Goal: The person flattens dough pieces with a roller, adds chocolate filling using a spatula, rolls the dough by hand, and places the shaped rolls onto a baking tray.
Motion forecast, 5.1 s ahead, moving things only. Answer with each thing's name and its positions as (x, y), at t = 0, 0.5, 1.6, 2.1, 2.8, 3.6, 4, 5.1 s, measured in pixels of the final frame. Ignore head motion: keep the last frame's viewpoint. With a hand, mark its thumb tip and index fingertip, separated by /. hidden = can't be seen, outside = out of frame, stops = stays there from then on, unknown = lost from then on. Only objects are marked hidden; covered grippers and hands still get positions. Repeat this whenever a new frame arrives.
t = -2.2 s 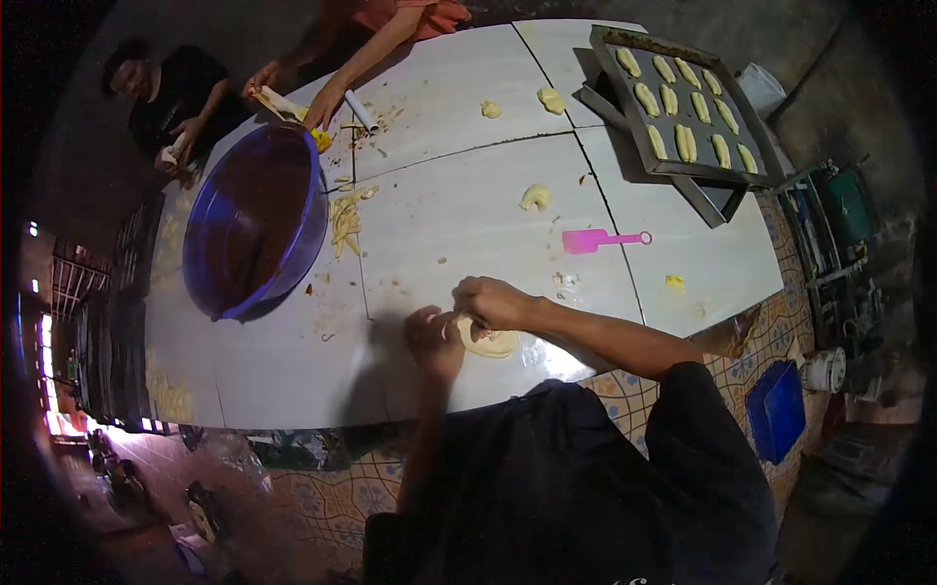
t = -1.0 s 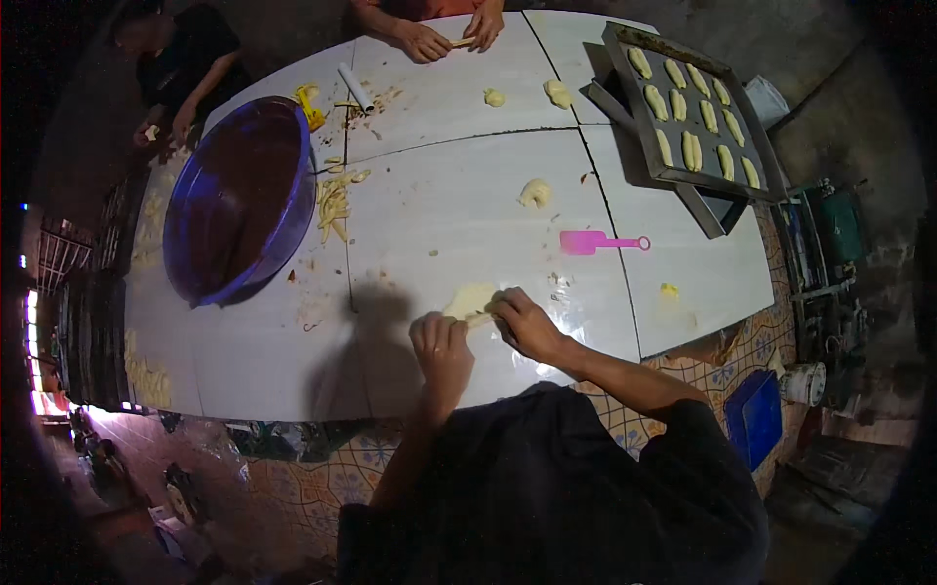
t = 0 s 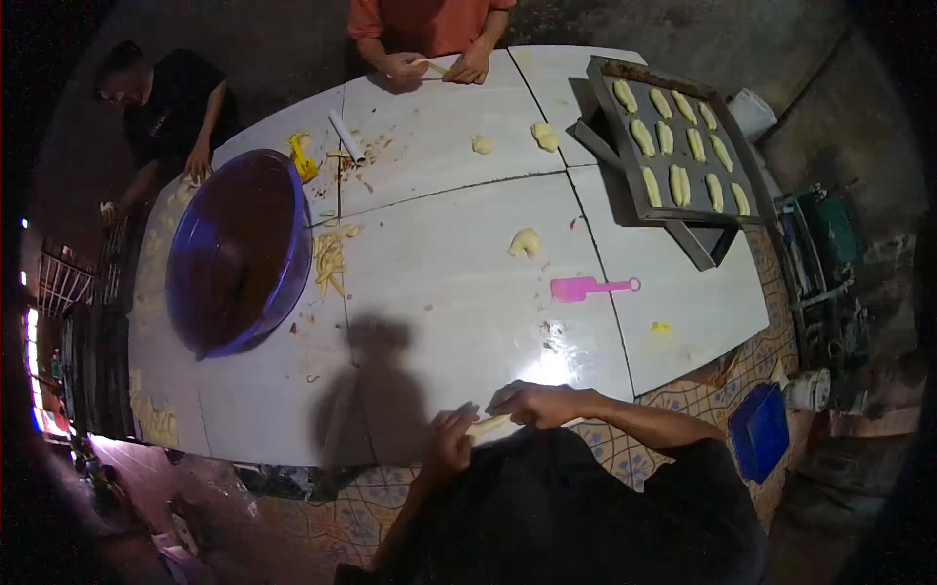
pink plastic spatula: (581, 288) (581, 288) (581, 288) (581, 288) (581, 288) (560, 291) (256, 291) (489, 366)
white dough roller: hidden hidden (344, 412) (468, 355) (462, 312) (344, 410) (338, 418) (347, 403)
filled dough roll: (524, 243) (489, 330) (470, 359) stops
left hand: (466, 425)/(471, 400) (457, 357)/(454, 340) (420, 387)/(375, 362) (437, 372)/(441, 354) (422, 269)/(394, 244) (363, 427)/(343, 404) (360, 423)/(348, 408) (349, 423)/(330, 406)
right hand: (511, 402)/(496, 398) (499, 331)/(477, 317) (502, 373)/(491, 345) (495, 362)/(491, 343) (488, 283)/(488, 264) (573, 278)/(572, 271) (292, 255)/(285, 254) (509, 377)/(489, 352)

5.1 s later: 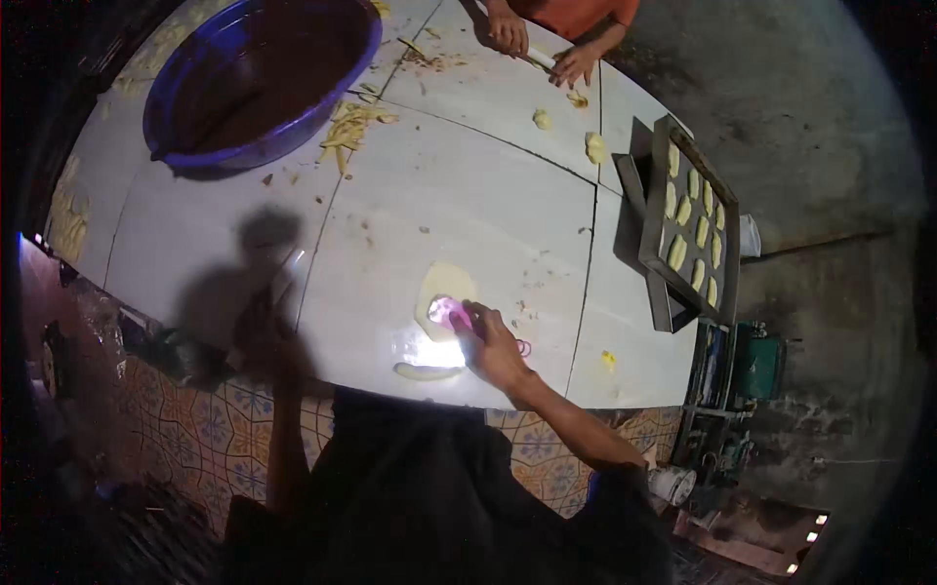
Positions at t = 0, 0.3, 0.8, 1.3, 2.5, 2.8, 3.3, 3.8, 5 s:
pink plastic spatula: (460, 317) (477, 336) (520, 309) (561, 283) stops
white dough roller: (284, 290) (274, 297) (281, 295) (287, 275) stops
filled dough roll: (427, 371) (427, 371) (427, 371) (427, 371) (427, 371) (427, 371) (427, 371) (429, 377) (598, 347)
filled dough roll: (445, 298) (445, 298) (445, 298) (445, 298) (444, 286) (446, 292) (446, 270) (424, 364) (598, 345)
left hand: (274, 313)/(264, 285) (274, 315)/(264, 287) (284, 323)/(276, 292) (301, 286)/(290, 254) (432, 309)/(435, 290) (442, 292)/(429, 252) (433, 281)/(443, 249) (402, 376)/(413, 336) (566, 265)/(565, 247)
right hand: (463, 338)/(459, 304) (502, 344)/(494, 331) (372, 177)/(369, 162) (430, 255)/(420, 241) (456, 309)/(460, 288) (452, 299)/(473, 268) (460, 284)/(461, 260) (444, 389)/(438, 348) (605, 333)/(590, 316)

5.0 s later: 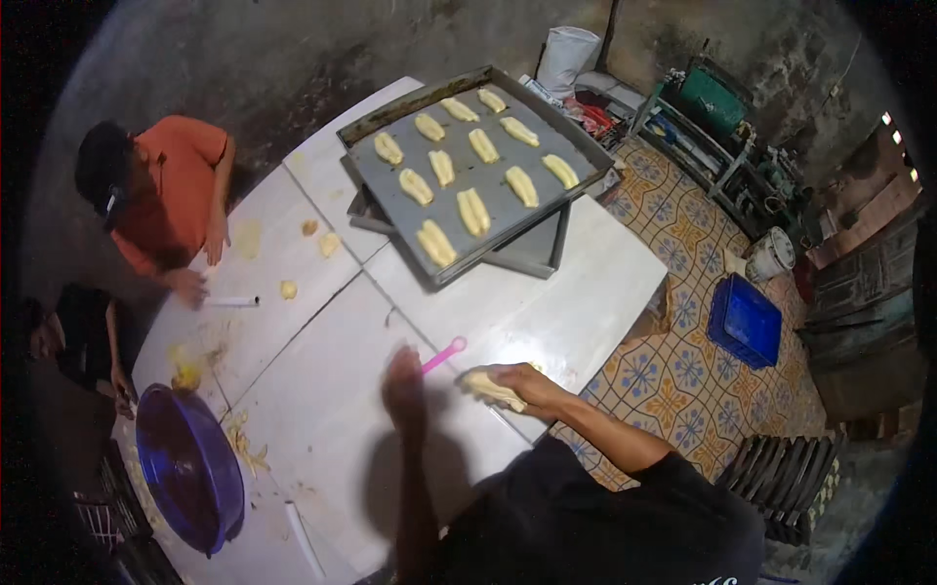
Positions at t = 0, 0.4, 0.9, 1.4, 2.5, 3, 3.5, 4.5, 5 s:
baking tray full of rolls: (471, 168) (493, 169) (490, 163) (481, 165) (488, 281) stops
mostly empty metal baking tray: (530, 249) (530, 249) (532, 254) (600, 266) (517, 166) (498, 190) stops
filled dough roll: (490, 392) (545, 269) (552, 259) (552, 259) (552, 259) (552, 259) (552, 259) hidden hidden
filled dough roll: (495, 385) (548, 266) (559, 253) stops
left hand: (411, 359)/(399, 344) (420, 251)/(420, 252) (423, 251)/(420, 254) (417, 266)/(410, 263) (333, 457)/(317, 450) (349, 541)/(335, 534) (363, 530)/(356, 523) (362, 534)/(361, 535) (372, 525)/(366, 519)
right hand: (489, 370)/(469, 367) (543, 273)/(534, 258) (560, 260)/(569, 254) (670, 325)/(667, 316) (602, 245)/(601, 229) (563, 354)/(572, 321) (486, 445)/(482, 418) (367, 458)/(350, 423) (375, 457)/(356, 434)

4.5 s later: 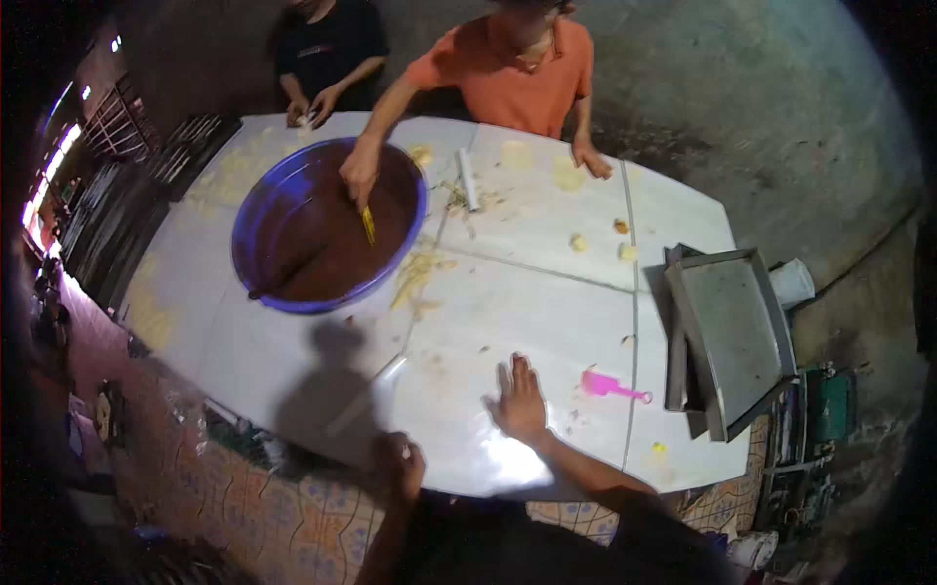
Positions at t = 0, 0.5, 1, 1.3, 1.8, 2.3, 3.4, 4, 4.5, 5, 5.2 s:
large clump of dough: hidden (166, 336) (166, 336) (191, 312) (180, 322) (185, 354) (416, 437) (474, 419) (458, 418) (444, 406) (443, 398)
small dough piece: hidden hidden hidden hidden hidden hidden (585, 313) (539, 331) stops
small dough piece: hidden hidden hidden hidden hidden hidden hidden (630, 343) (630, 316) stops
small dough piece: hidden hidden hidden hidden hidden hidden hidden hidden (516, 397) (610, 322) (613, 324)
left hand: (408, 438)/(408, 438) (424, 440)/(420, 430) (180, 376)/(174, 372) (173, 313)/(162, 320) (166, 332)/(152, 335) (181, 321)/(182, 321) (401, 409)/(421, 399) (477, 410)/(480, 398) (451, 397)/(454, 380) (438, 385)/(422, 366) (435, 391)/(419, 373)
right hand: (490, 393)/(509, 359) (498, 400)/(507, 371) (254, 371)/(250, 362) (194, 299)/(184, 279) (234, 328)/(227, 323) (171, 322)/(172, 314) (560, 322)/(588, 301) (613, 322)/(607, 313) (484, 404)/(482, 384) (577, 340)/(581, 320) (462, 397)/(464, 376)

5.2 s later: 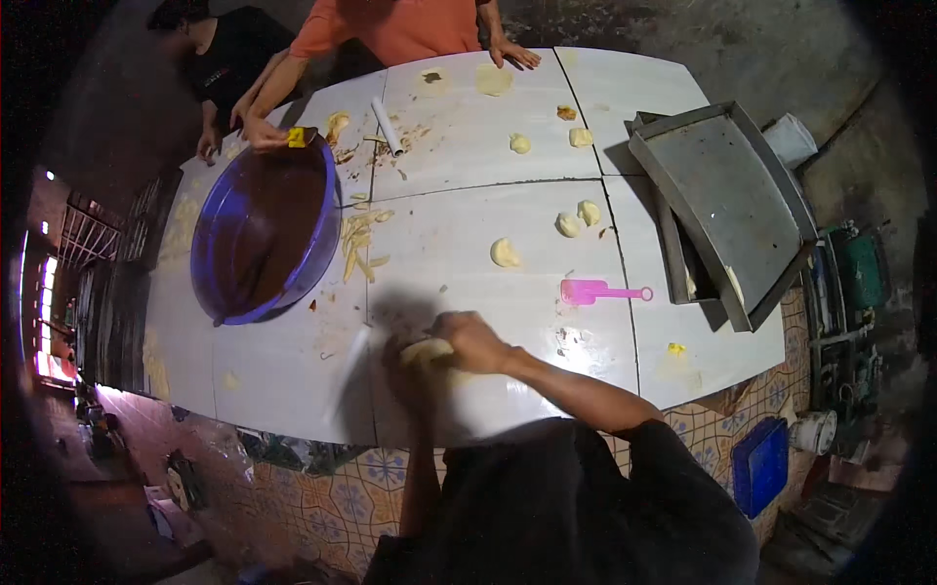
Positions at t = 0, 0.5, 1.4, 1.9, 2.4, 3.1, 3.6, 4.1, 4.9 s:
large clump of dough: (429, 355) (410, 373) (412, 363) (378, 339) (507, 321) (427, 359) (453, 368) (497, 374) (499, 370)
small dough piece: hidden hidden (554, 230) (513, 280) (513, 280) (513, 280) (527, 276) (590, 241) (590, 241)
small dough piece: hidden hidden hidden (477, 360) (520, 294) (571, 213) (540, 223) stops
left hand: (410, 353)/(392, 339) (387, 367)/(371, 362) (436, 364)/(432, 353) (343, 338)/(354, 315) (519, 343)/(494, 294) (435, 357)/(435, 337) (439, 353)/(456, 353) (490, 370)/(467, 326) (373, 373)/(349, 356)
right hand: (437, 351)/(433, 329) (536, 267)/(532, 262) (540, 256)/(551, 221) (469, 370)/(463, 365) (526, 311)/(500, 293) (571, 196)/(556, 202) (519, 277)/(520, 263) (502, 371)/(497, 355) (526, 390)/(522, 362)

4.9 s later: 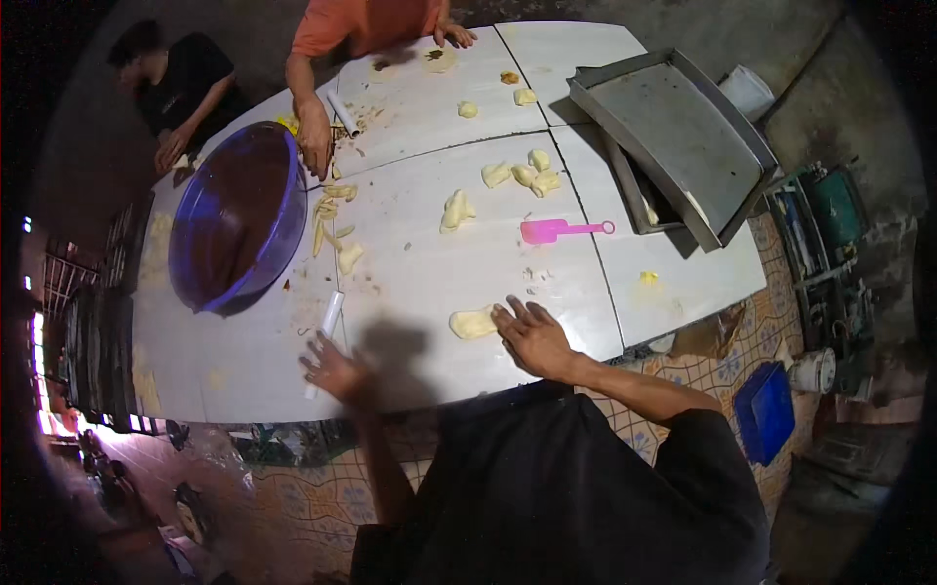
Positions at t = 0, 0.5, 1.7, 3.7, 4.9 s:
pink plastic spatula: (550, 230) (550, 230) (550, 231) (489, 327) (569, 276)
white dough roller: (324, 344) (479, 332) (344, 337) (325, 376) (319, 366)
left hand: (352, 347)/(327, 335) (453, 347)/(450, 328) (352, 358)/(340, 339) (330, 374)/(316, 354) (419, 324)/(414, 304)
right hand: (503, 339)/(494, 311) (503, 334)/(500, 313) (573, 238)/(575, 231) (512, 348)/(501, 325) (464, 306)/(453, 298)

